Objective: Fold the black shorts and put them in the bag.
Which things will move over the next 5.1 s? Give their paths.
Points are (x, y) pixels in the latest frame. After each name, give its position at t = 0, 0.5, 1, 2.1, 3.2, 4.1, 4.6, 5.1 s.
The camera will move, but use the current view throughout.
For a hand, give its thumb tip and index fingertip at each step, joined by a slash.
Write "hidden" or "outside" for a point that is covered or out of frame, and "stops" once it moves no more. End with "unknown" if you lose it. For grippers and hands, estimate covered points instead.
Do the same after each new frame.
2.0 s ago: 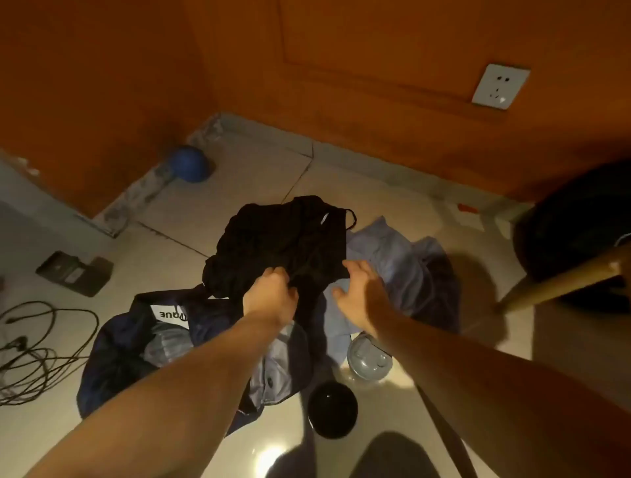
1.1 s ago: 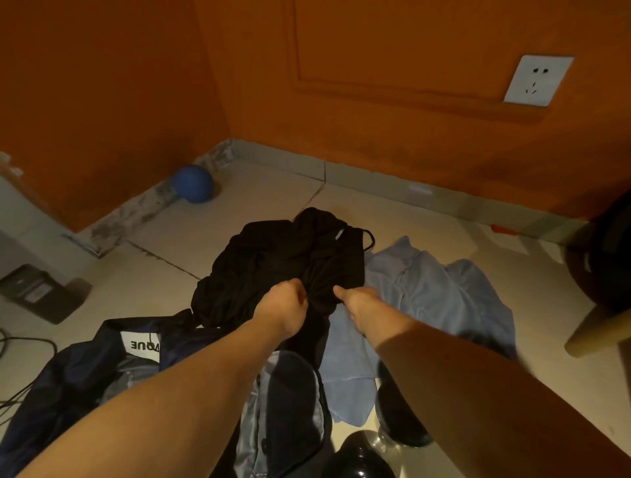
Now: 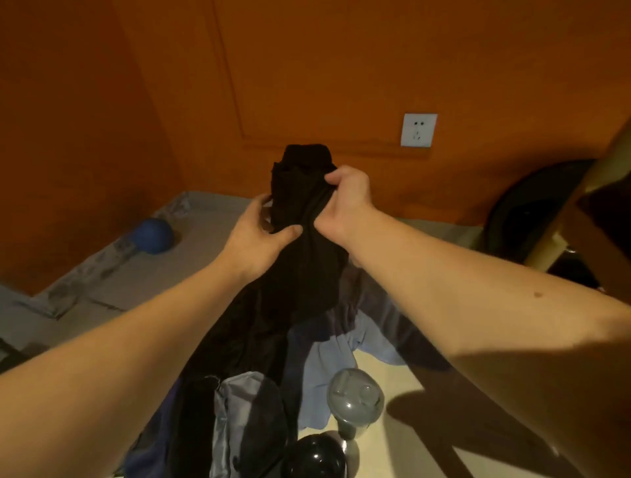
black shorts: (306, 237) (334, 146) (372, 55) outside outside hidden outside outside
left hand: (301, 222)/(275, 192) outside/(303, 7) unknown
right hand: (321, 183)/(308, 176) outside (474, 16)/(452, 3) unknown

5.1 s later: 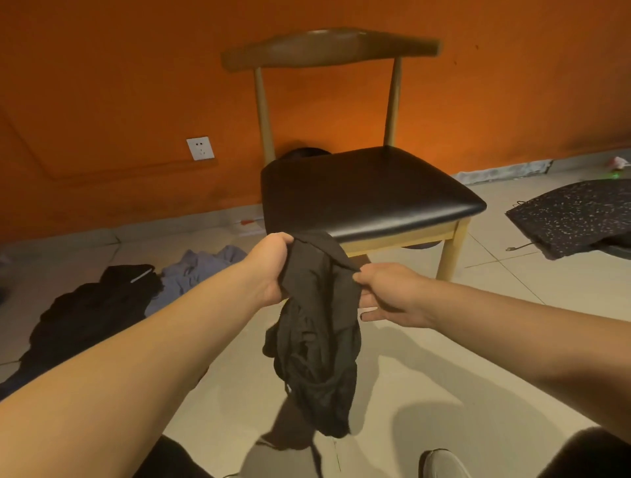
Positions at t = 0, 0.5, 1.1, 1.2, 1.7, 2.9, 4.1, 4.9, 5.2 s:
black shorts: (317, 330) (359, 312) (349, 310) (338, 302) (343, 319) (326, 275) (370, 324) (338, 346) (348, 326)
left hand: (297, 245)/(311, 254) (330, 275)/(320, 255) (306, 251)/(305, 271) (297, 244)/(298, 262) (307, 229)/(322, 249) (280, 233)/(300, 228) (368, 285)/(345, 285) (285, 225)/(290, 217) (284, 237)/(273, 252)
right hand: (354, 277)/(343, 285) (365, 253)/(348, 256) (396, 248)/(398, 254) (395, 239)/(396, 249) (360, 251)/(365, 268) (366, 257)/(364, 284) (370, 248)/(360, 228) (393, 334)/(407, 350) (399, 275)/(400, 271)

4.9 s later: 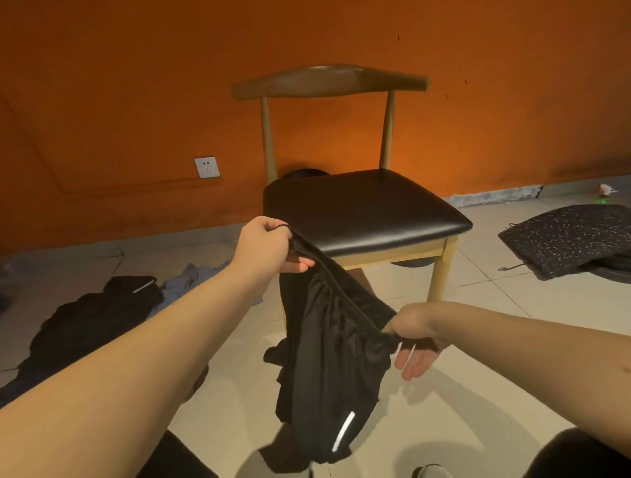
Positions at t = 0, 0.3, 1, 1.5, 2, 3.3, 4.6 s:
black shorts: (330, 350) (340, 331) (340, 334) (338, 329) (318, 340) (341, 301) (330, 341)
left hand: (284, 235)/(289, 229) (283, 247)/(273, 260) (293, 298)/(294, 298) (278, 279)/(287, 284) (325, 224)/(328, 243) (242, 283)/(249, 282) (311, 250)/(318, 249)
right hand: (383, 341)/(396, 358) (388, 285)/(389, 281) (396, 243)/(395, 251) (402, 263)/(395, 267) (328, 285)/(328, 274) (410, 226)/(407, 231) (390, 268)/(383, 270)

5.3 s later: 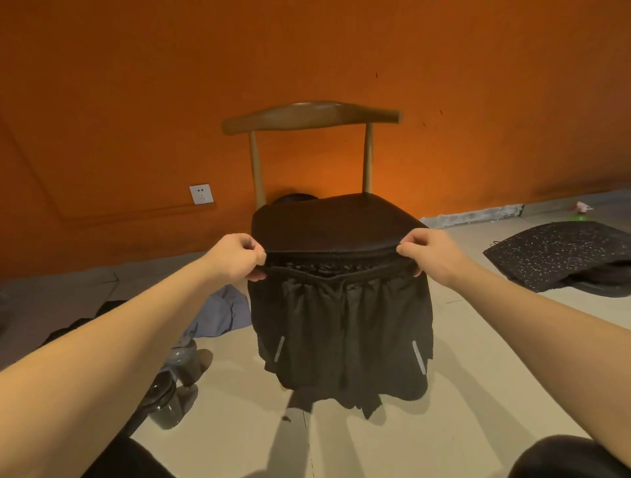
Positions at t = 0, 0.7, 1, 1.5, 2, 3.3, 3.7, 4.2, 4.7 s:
black shorts: (343, 330) (341, 266) (342, 244) (344, 254) (342, 247) (353, 220) (349, 218) (351, 215) (357, 217)
left hand: (265, 257)/(263, 256) (261, 177)/(253, 178) (275, 163)/(266, 162) (284, 189)/(279, 188) (299, 201)/(291, 188) (340, 227)/(334, 219) (394, 238)/(390, 225) (397, 218)/(386, 222) (398, 219)/(387, 230)
right hand: (400, 247)/(401, 253) (401, 174)/(408, 181) (398, 151)/(402, 155) (379, 176)/(377, 176) (355, 195)/(362, 185) (421, 232)/(414, 206) (426, 230)/(427, 220) (425, 214)/(423, 212) (452, 225)/(447, 228)

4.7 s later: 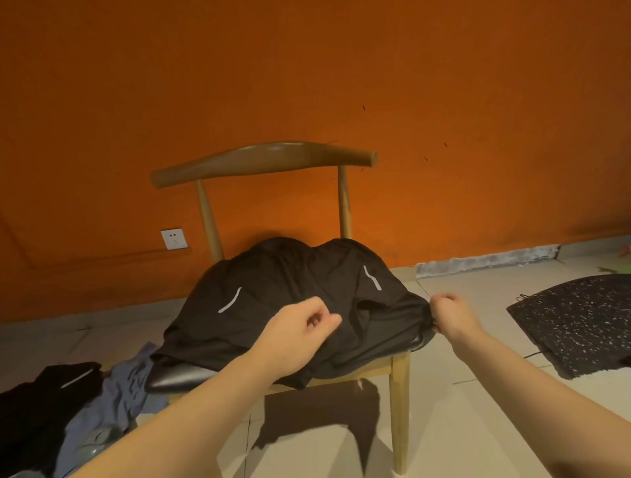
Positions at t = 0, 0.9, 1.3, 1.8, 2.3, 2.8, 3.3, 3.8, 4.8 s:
black shorts: (296, 301) (289, 313) (281, 315) (288, 310) (282, 307) (281, 308) (270, 311) (243, 322) (226, 318)
left hand: (338, 316)/(323, 331) (223, 326)/(206, 305) (228, 319)/(214, 302) (371, 333)/(354, 302) (406, 308)/(363, 271) (364, 275)/(357, 275) (285, 255)/(287, 250) (198, 281)/(202, 284) (207, 386)/(212, 319)
right hand: (435, 310)/(429, 312) (237, 282)/(261, 268) (312, 246)/(322, 245) (381, 300)/(401, 304) (375, 279)/(374, 276) (356, 249)/(360, 264) (296, 237)/(289, 237) (221, 255)/(230, 235) (278, 397)/(257, 326)

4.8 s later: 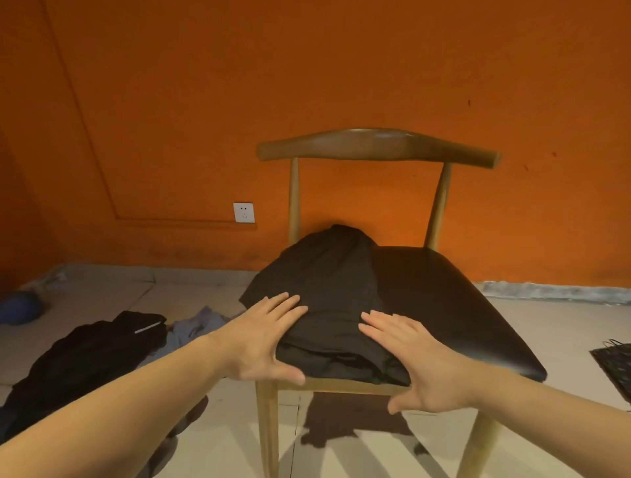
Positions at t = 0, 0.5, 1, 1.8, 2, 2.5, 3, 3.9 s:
black shorts: (325, 306) (331, 307) (334, 272) (337, 262) (338, 260) (335, 270) (336, 267) (317, 321)
left hand: (307, 373)/(307, 303) (280, 344)/(294, 329) (307, 248)/(297, 251) (304, 228)/(297, 228) (316, 218)/(311, 206) (335, 253)/(328, 241) (309, 244)/(281, 246) (280, 312)/(269, 322)
right hand: (381, 404)/(360, 322) (387, 347)/(388, 354) (378, 256)/(376, 254) (367, 232)/(378, 237) (375, 227)/(391, 217) (345, 251)/(348, 241) (362, 251)/(375, 256) (351, 306)/(354, 312)

